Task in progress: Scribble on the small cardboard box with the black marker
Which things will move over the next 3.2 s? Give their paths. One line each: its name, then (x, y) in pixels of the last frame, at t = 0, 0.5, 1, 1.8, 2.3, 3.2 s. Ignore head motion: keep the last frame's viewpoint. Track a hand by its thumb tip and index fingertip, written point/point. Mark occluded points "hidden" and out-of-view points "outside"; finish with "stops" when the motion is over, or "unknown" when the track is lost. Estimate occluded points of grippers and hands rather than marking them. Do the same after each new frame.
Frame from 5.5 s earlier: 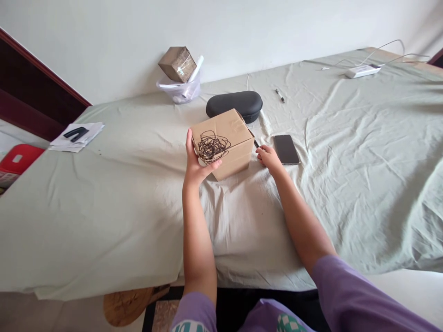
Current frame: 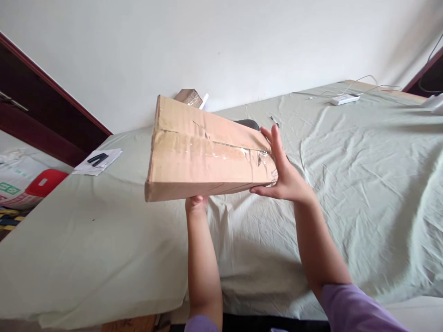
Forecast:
scribbled cardboard box: (208, 153) (237, 155) (223, 153) (246, 178) (246, 176) (246, 180)
right hand: (250, 202)/(273, 125) (267, 200)/(314, 114) (264, 202)/(285, 120) (272, 194)/(267, 125) (275, 188)/(268, 125) (273, 192)/(265, 127)

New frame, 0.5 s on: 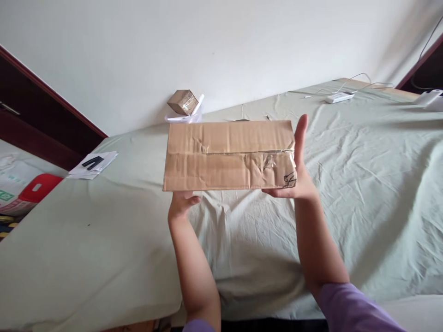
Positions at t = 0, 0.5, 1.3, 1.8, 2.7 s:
scribbled cardboard box: (230, 156) (217, 154) (239, 179) (239, 177) (239, 181)
left hand: (201, 197)/(190, 174) (186, 198)/(195, 179) (226, 213)/(205, 183) (231, 206)/(210, 190) (226, 210)/(207, 187)
right hand: (261, 201)/(306, 113) (258, 202)/(277, 119) (265, 195)/(260, 125) (268, 189)/(261, 125) (265, 193)/(258, 127)

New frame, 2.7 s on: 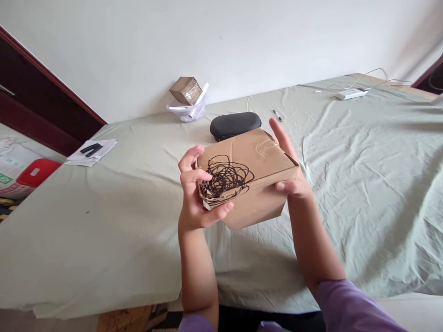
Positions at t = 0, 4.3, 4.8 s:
scribbled cardboard box: (247, 176) (238, 164) (235, 160)
left hand: (232, 206)/(212, 181) (236, 177)/(226, 166) (231, 181)/(208, 158)

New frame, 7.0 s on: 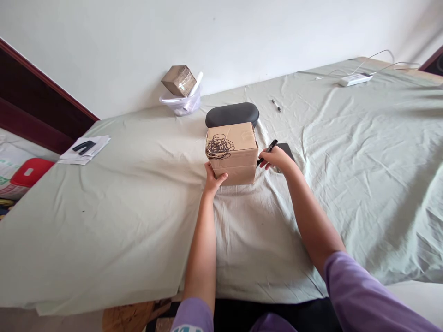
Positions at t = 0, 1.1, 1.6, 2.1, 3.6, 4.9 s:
scribbled cardboard box: (232, 152) hidden (236, 153) (235, 149) (223, 143) (223, 143)
black marker: (267, 152) (280, 158) (281, 155) (293, 145) (266, 150) (256, 155)
black marker cap: (260, 162) (259, 173) (259, 173) (259, 173) (242, 173) (248, 167)
right hand: (260, 158)/(261, 159) (257, 151)/(255, 152) (253, 157)/(260, 162) (271, 134)/(266, 136) (249, 153)/(249, 160) (246, 151)/(241, 160)

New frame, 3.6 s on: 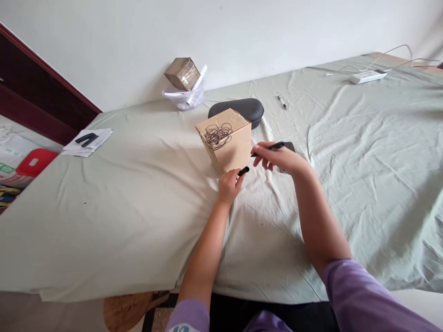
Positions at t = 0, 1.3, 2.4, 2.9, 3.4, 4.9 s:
black marker: (270, 148) (259, 154) (273, 145) (267, 136) (258, 158) (258, 158)
black marker cap: (244, 172) (250, 166) (257, 157) (258, 159) stops
black smartphone: (289, 149) (289, 149) (289, 149) (289, 149) (292, 157) (313, 174)
left hand: (244, 174)/(243, 173) (253, 180)/(242, 178) (252, 180)/(243, 181) (246, 175)/(242, 182) (237, 171)/(229, 169) (233, 170)/(209, 152)
right hand: (252, 151)/(251, 158) (249, 149)/(243, 158) (254, 150)/(253, 156) (258, 152)/(263, 157) (264, 156)/(274, 148) (288, 154)/(299, 135)

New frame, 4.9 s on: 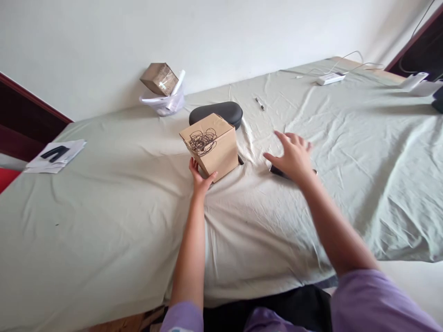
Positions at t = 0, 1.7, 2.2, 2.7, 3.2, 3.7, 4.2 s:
scribbled cardboard box: (211, 147) hidden hidden (201, 146) (213, 148) (215, 149) (219, 151)
black smartphone: (287, 172) (189, 161) (151, 179) (187, 156) (263, 144) (262, 154) (268, 159)
right hand: (264, 155)/(273, 137) (219, 138)/(190, 147) (200, 174)/(186, 166) (224, 136)/(201, 149) (268, 136)/(264, 144) (266, 153)/(268, 148) (240, 160)/(239, 156)

